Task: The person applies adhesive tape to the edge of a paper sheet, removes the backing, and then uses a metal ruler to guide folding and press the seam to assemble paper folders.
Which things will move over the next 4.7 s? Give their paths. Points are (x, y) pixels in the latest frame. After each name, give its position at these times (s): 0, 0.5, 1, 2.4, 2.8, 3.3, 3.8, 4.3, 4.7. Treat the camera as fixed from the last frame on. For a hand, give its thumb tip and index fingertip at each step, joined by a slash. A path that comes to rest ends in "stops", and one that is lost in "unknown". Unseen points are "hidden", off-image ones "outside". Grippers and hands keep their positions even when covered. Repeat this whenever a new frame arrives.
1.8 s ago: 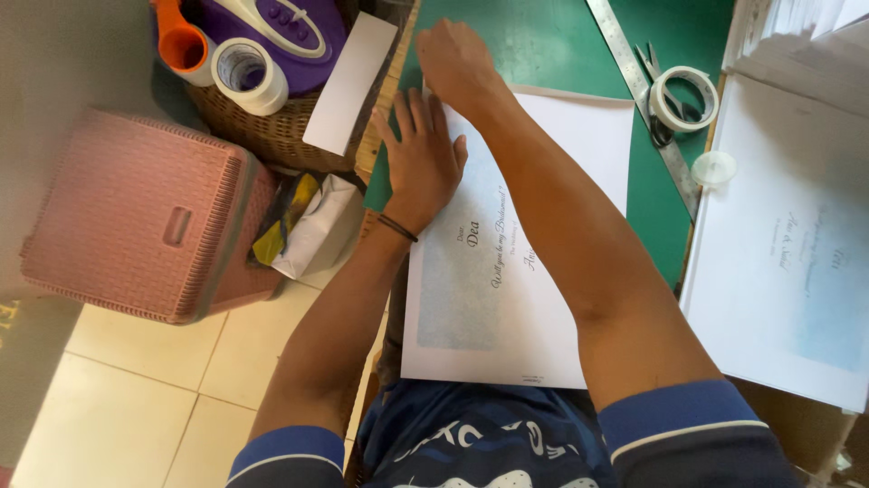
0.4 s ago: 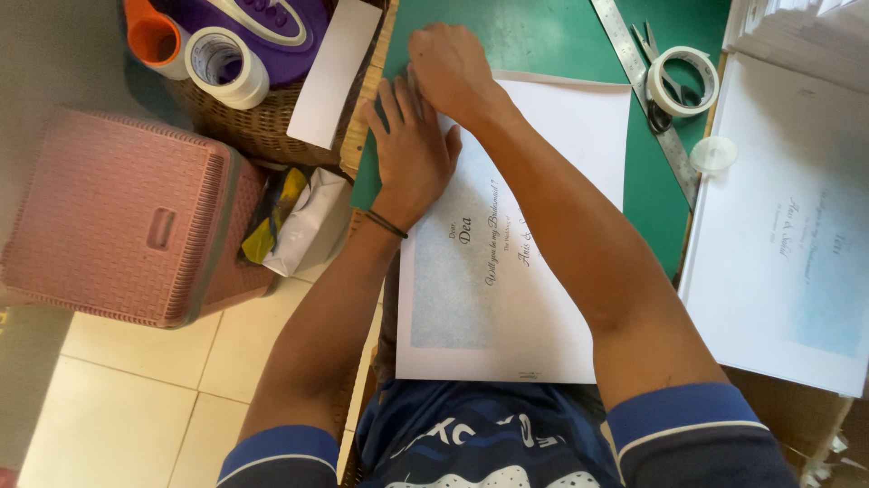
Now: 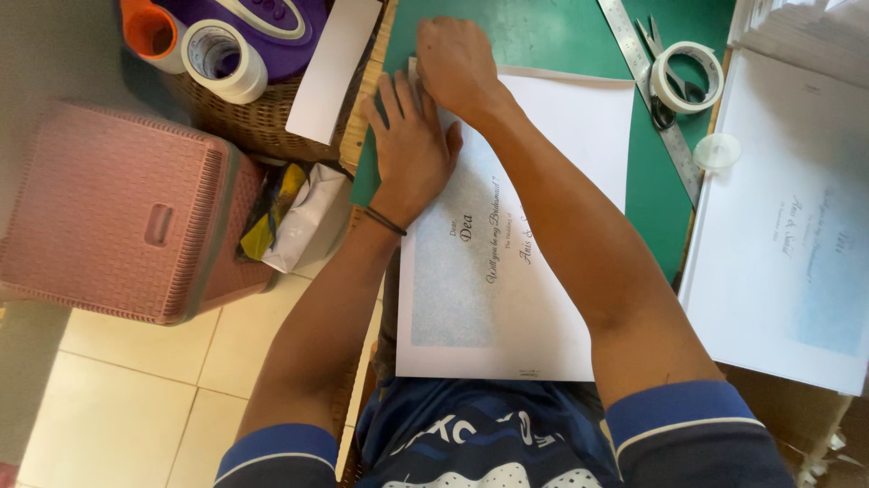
left hand: (455, 125)/(421, 75) (456, 127)/(420, 74) (455, 129)/(419, 80) (456, 127)/(417, 80) (458, 133)/(422, 88) (461, 137)/(428, 88) (459, 133)/(430, 82) (436, 99)/(423, 73) (424, 89)/(434, 84)
right hand: (432, 65)/(435, 52) (424, 62)/(431, 59) (423, 54)/(434, 48) (803, 326)/(803, 330) (640, 112)/(647, 80) (601, 78)/(601, 74) (609, 78)/(609, 75) (609, 85)/(608, 77) (628, 87)/(626, 70)

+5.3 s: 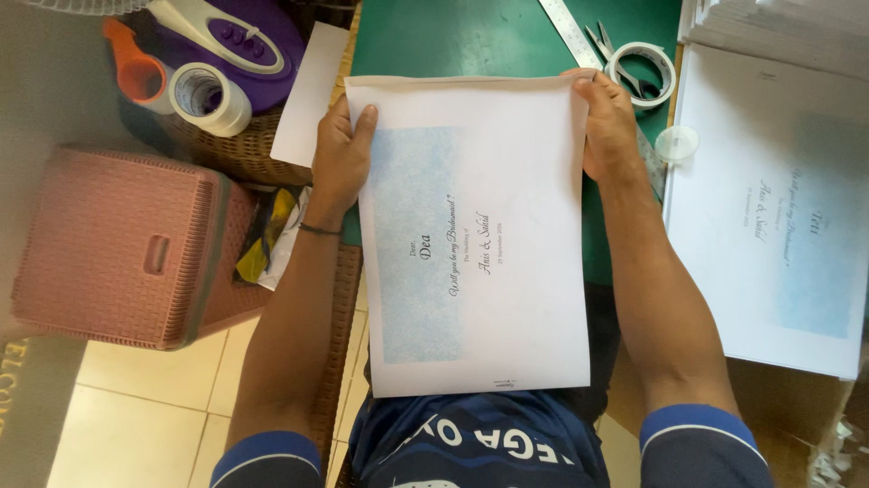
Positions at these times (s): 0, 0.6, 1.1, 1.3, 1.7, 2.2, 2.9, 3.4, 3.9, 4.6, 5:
white printed sheet reading 'Dea': (474, 233) (468, 235) (482, 241) (473, 241) (472, 232) (469, 239) (469, 163) (439, 153) (453, 143) (419, 176) (412, 144)
steel ruler: (588, 60) (588, 60) (588, 60) (588, 60) (588, 60) (588, 60) (588, 60) (588, 60) (588, 60) (546, 162) (585, 154)
left hand: (373, 107)/(383, 102) (376, 114)/(370, 86) (401, 114)/(374, 70) (422, 111)/(410, 72) (390, 131)/(373, 93) (401, 142)/(348, 108) (340, 123)/(356, 105) (335, 135)/(358, 110) (339, 199)/(302, 139) (431, 328)/(441, 249) (430, 307)/(435, 214)
right hand: (579, 81)/(562, 78) (580, 91)/(563, 77) (468, 101)/(469, 85) (462, 105)/(460, 93) (533, 102)/(542, 102) (447, 168)/(452, 101) (479, 288)/(457, 265) (556, 187)/(567, 187) unknown

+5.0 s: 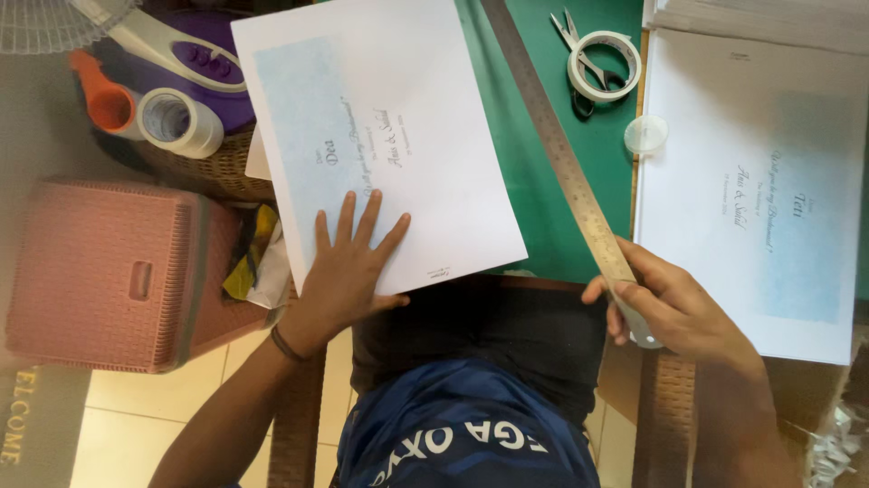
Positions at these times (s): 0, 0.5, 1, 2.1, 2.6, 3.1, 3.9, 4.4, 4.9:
white printed sheet reading 'Dea': (380, 142) (397, 124) hidden (400, 140) (394, 131) (390, 147) (408, 120) (370, 122) (373, 124)
steel ruler: (554, 142) (425, 141) (423, 139) (439, 148) (425, 149) (422, 145) (505, 119) (425, 112) (421, 129)
left hand: (410, 307)/(409, 212) (406, 40)/outside unknown
right hand: (599, 289)/(588, 232) (453, 289)/(470, 244) (446, 290)/(464, 237) (451, 274)/(468, 225) (599, 176)/(498, 173) unknown

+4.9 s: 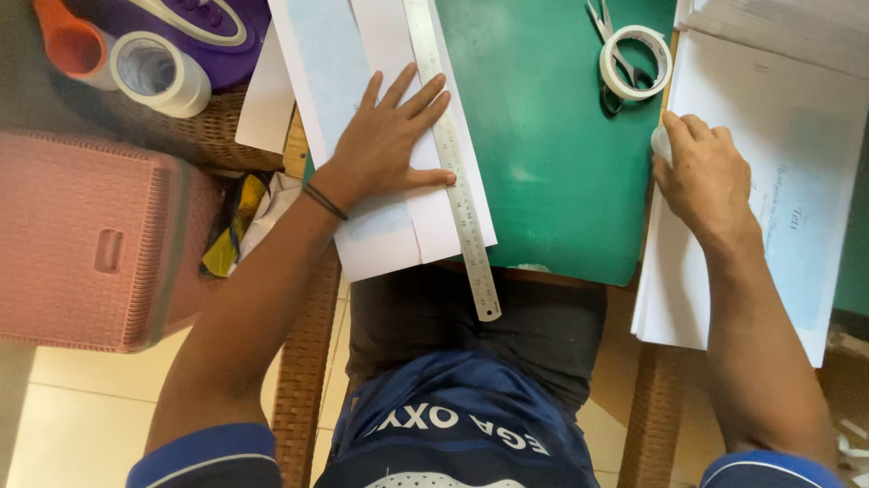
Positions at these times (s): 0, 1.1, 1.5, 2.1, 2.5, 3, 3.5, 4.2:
white printed sheet reading 'Dea': (383, 102) (379, 114) (386, 109) (360, 109) (449, 235) (402, 159) (404, 150) (399, 126)
steel ruler: (441, 115) (438, 118) (442, 121) (469, 136) (516, 117) (530, 94) (520, 103) (467, 120)
round translucent plastic cap: (664, 142) hidden hidden (617, 137) stops
left hand: (456, 184)/(444, 95) (463, 203)/(439, 121) (464, 208)/(434, 108) (483, 247)/(465, 137) (582, 363)/(576, 316) (355, 2)/outside (387, 26)/outside (441, 29)/outside

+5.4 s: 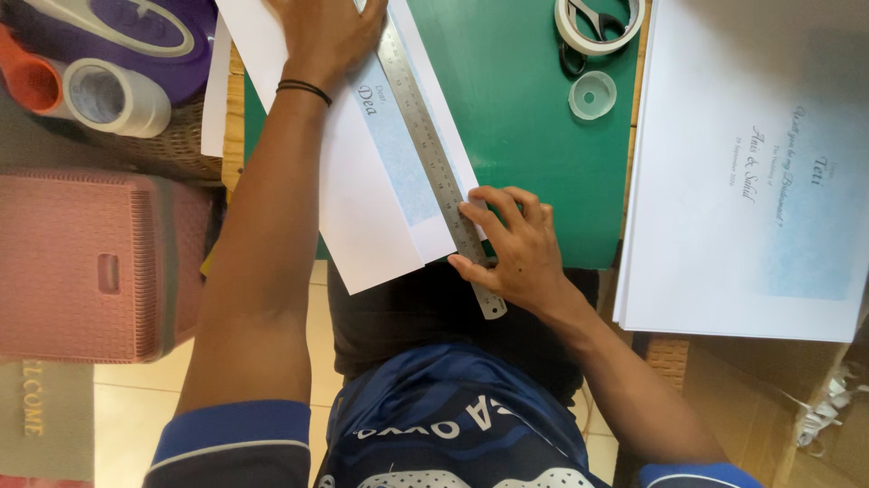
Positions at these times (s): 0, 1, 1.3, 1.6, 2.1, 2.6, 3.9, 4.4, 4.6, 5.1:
white printed sheet reading 'Dea': (358, 115) (369, 128) (370, 127) (376, 126) (374, 109) (366, 98) (366, 126) (365, 120) (362, 116) (359, 88)
steel ruler: (418, 125) (417, 120) (417, 119) (420, 119) (411, 114) (430, 90) (407, 124) (407, 118) (415, 122) (422, 106)
round translucent plastic cap: (592, 95) (592, 95) (592, 95) (592, 95) (592, 95) (592, 95) hidden (397, 36) (472, 250) (579, 158)
left hand: outside/(356, 3) (416, 133)/(376, 28) (412, 143)/(373, 4) (415, 136)/outside (429, 126)/outside (433, 137)/(419, 35) (437, 184)/(379, 52) (438, 187)/(384, 45) (437, 187)/(389, 46) (451, 167)/(415, 53)
right hand: (452, 261)/(466, 211) (487, 228)/(492, 165) outside outside (485, 314)/(465, 287) (510, 274)/(505, 213) unknown

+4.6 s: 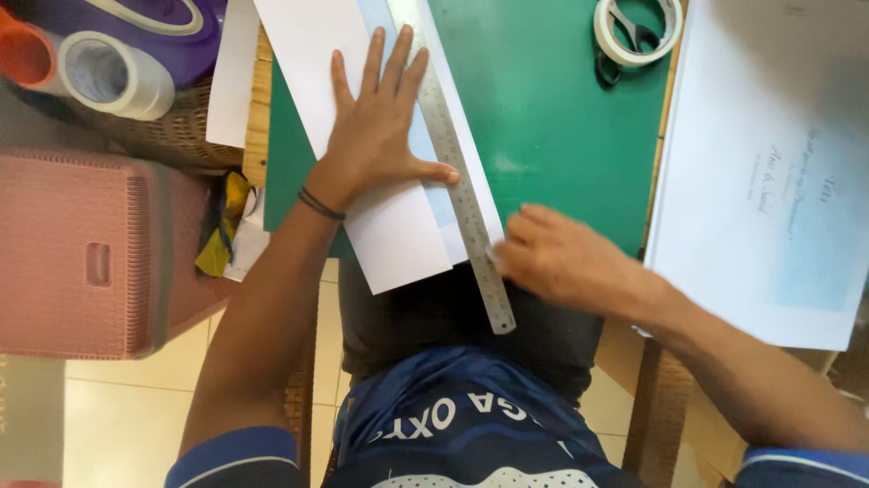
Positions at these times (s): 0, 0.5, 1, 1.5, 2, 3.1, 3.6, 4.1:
white printed sheet reading 'Dea': (380, 119) (377, 91) (378, 91) (634, 180) (776, 211) hidden hidden hidden
steel ruler: (443, 129) (462, 115) (516, 125) (531, 151) stops
round translucent plastic cap: (497, 255) (614, 172) stops
white printed sheet reading 'Teti': (781, 169) (781, 169) (781, 169) (781, 169) (781, 169) (757, 191) (754, 191) (860, 280)
left hand: (459, 193)/(417, 53) (474, 173)/(441, 61) (401, 272)/(401, 211) (536, 350)/(548, 289) (419, 181)/(415, 137) (408, 162)/(409, 134) (407, 163)/(408, 135) (415, 162)/(418, 135)
right hand: (508, 279)/(510, 268) (435, 347)/(430, 314) (471, 337)/(479, 299) (648, 357)/(615, 373) (704, 362)/(675, 376) (641, 313)/(656, 298) (643, 309)/(645, 288) (851, 286)/(863, 272)

